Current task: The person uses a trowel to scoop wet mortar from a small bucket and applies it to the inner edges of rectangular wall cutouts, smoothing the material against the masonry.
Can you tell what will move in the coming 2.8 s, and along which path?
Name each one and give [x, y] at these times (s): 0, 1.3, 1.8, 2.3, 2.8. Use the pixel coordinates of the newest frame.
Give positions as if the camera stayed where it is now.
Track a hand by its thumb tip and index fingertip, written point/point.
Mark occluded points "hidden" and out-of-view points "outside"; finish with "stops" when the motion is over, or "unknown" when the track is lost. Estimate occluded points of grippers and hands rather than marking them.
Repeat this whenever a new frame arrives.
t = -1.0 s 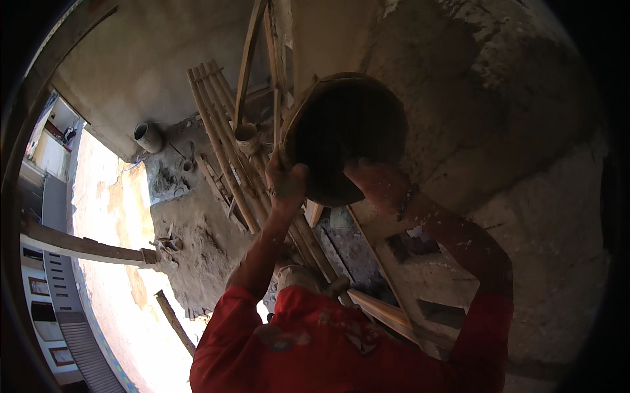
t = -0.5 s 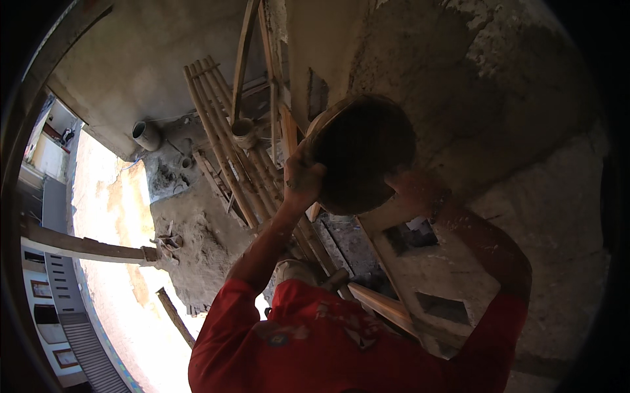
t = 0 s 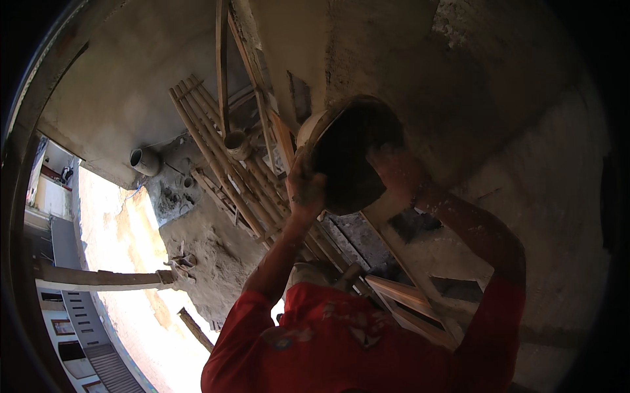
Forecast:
small mortar bucket: [349, 154] [358, 154] [369, 155] [366, 157] [361, 160]
small dark trowel: [365, 149] [417, 174] [394, 161] [414, 159] [378, 197]
left hand: [317, 175]/[308, 149] [332, 190]/[319, 165] [340, 188]/[331, 159] [340, 192]/[332, 159] [328, 183]/[316, 156]
right hand: [381, 173]/[372, 159] [417, 201]/[413, 184] [400, 181]/[400, 167] [424, 180]/[415, 157] [386, 211]/[383, 198]

